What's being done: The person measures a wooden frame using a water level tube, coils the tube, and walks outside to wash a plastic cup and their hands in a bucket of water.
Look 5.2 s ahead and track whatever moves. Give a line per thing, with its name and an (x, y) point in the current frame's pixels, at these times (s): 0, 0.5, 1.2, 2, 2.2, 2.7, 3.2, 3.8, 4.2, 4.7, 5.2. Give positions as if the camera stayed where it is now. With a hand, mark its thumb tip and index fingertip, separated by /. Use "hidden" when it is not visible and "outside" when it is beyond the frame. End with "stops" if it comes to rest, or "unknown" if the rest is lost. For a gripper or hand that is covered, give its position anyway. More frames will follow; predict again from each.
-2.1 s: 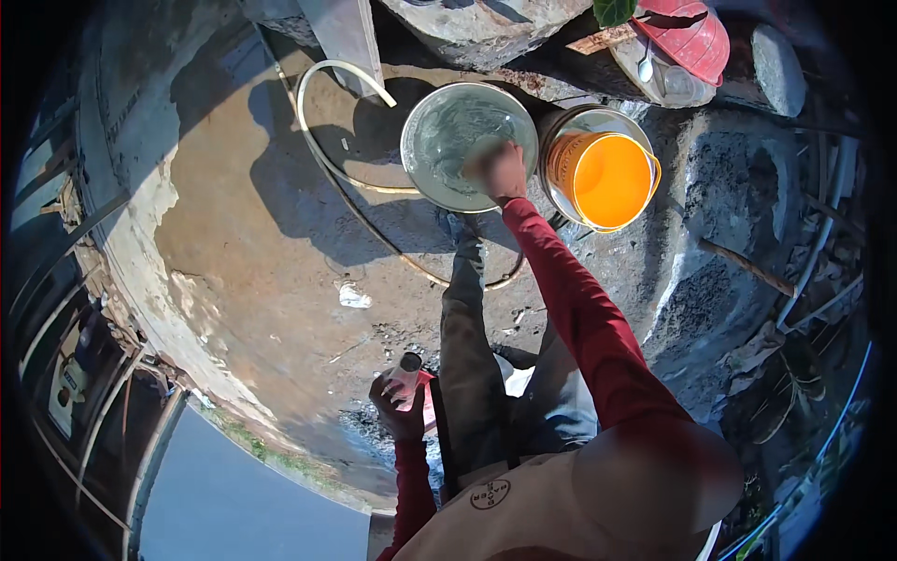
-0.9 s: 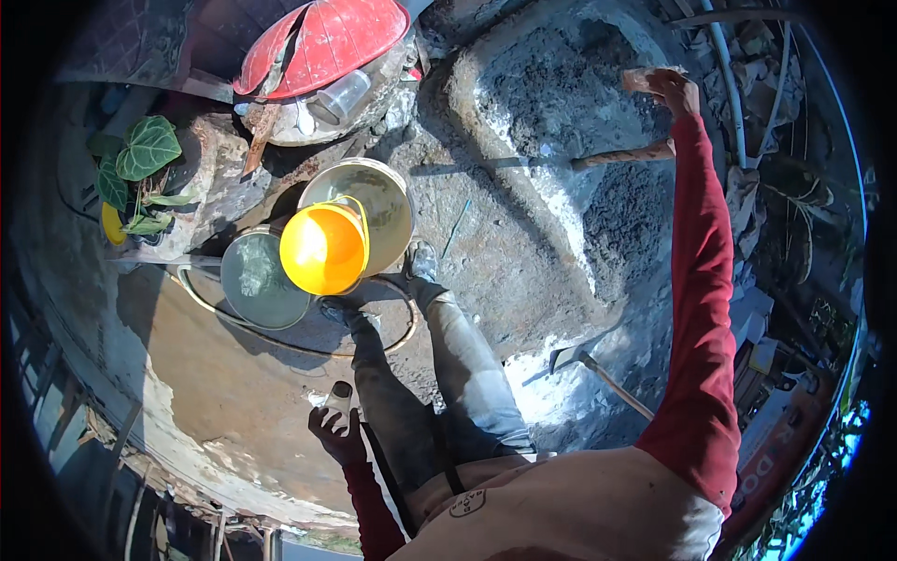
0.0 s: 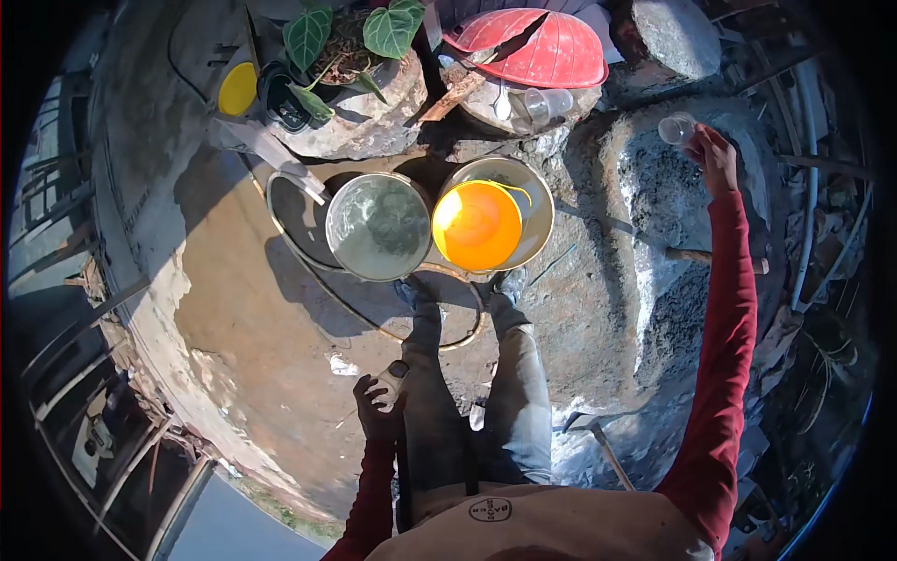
clear plastic cup: (678, 130) (357, 135) (374, 150) hidden hidden hidden hidden hidden hidden hidden hidden
clear plastic cup: (391, 383) (360, 387) (338, 277) (384, 238) (386, 241) (643, 201) (690, 221) (701, 241) (698, 211) (642, 171) (434, 213)
left hand: (407, 392)/(370, 373) (376, 397)/(341, 384) (351, 282)/(320, 259) (375, 299)/(357, 279) (372, 282)/(356, 264) (437, 140)/(430, 140) (410, 160)/(400, 154) (377, 228)/(355, 214) (353, 257)/(354, 261) (392, 230)/(384, 233) (384, 222)/(371, 229)
right hand: (700, 123)/(692, 121) (341, 132)/(337, 127) (373, 261)/(359, 229) (387, 225)/(388, 218) (375, 248)/(397, 221) (642, 203)/(653, 193) (690, 220)/(687, 223) (700, 230)/(694, 229) (705, 201)/(698, 203) (651, 164)/(653, 152) (421, 213)/(425, 212)

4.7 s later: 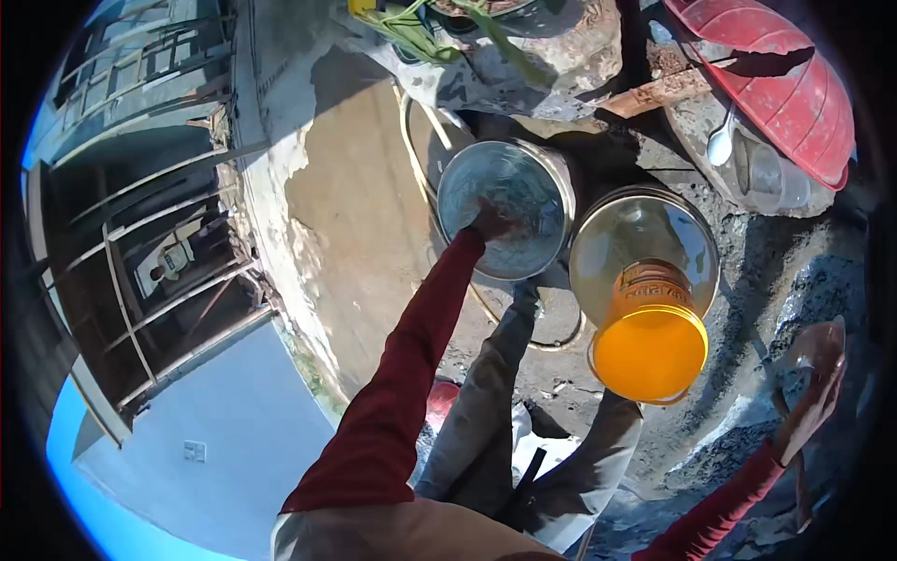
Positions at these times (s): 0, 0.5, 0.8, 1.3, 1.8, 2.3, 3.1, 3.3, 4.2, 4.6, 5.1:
clear plastic cup: hidden hidden hidden hidden hidden hidden hidden hidden (428, 199) (419, 188) (448, 192)
clear plastic cup: (817, 351) (579, 216) (576, 208) hidden hidden hidden hidden hidden (543, 214) (536, 210) (534, 203)
left hand: (520, 214)/(513, 210) (517, 198)/(501, 197) (544, 199)/(534, 190) (531, 180)/(522, 172) (523, 175)/(535, 177) (510, 186)/(506, 183) (514, 179)/(524, 176) (526, 191)/(535, 188) (496, 169)/(502, 178) (485, 158)/(494, 169) (471, 164)/(473, 168)
right hand: (830, 358)/(840, 336) (564, 208)/(569, 208) (572, 221)/(572, 208) (514, 227)/(508, 213) (536, 223)/(536, 206) (560, 183)/(561, 169) (528, 199)/(526, 193) (531, 198)/(526, 188) (548, 206)/(536, 199) (534, 200)/(531, 195) (556, 188)/(540, 195)

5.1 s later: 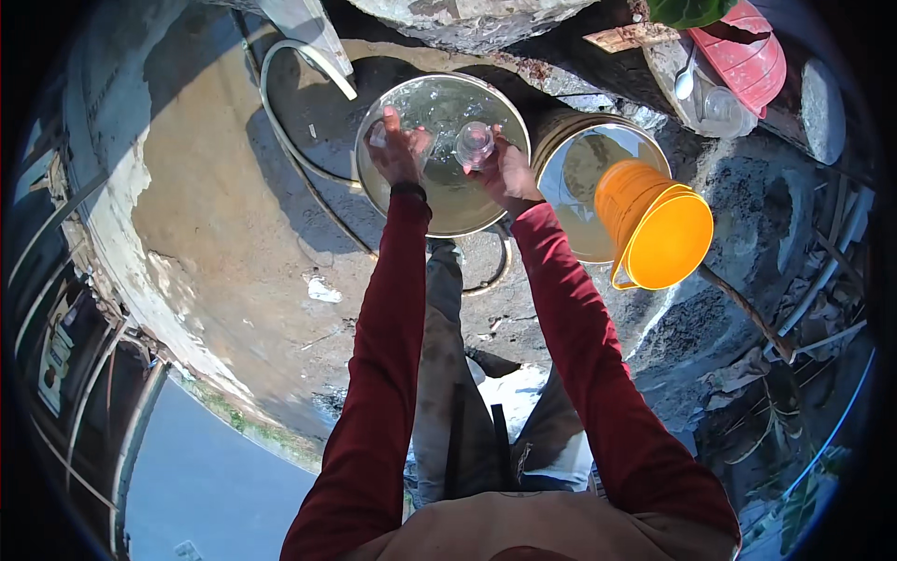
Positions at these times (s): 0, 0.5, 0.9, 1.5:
clear plastic cup: (397, 143) (397, 143) (418, 145) (397, 141)
clear plastic cup: (475, 143) (452, 149) (451, 160) (439, 157)
left hand: (392, 110)/(383, 117) (368, 122)/(385, 119) (441, 130)/(422, 123) (400, 114)/(411, 117)
right hand: (499, 123)/(482, 133) (472, 142)/(471, 136) (453, 129)/(437, 138) (478, 135)/(460, 155)

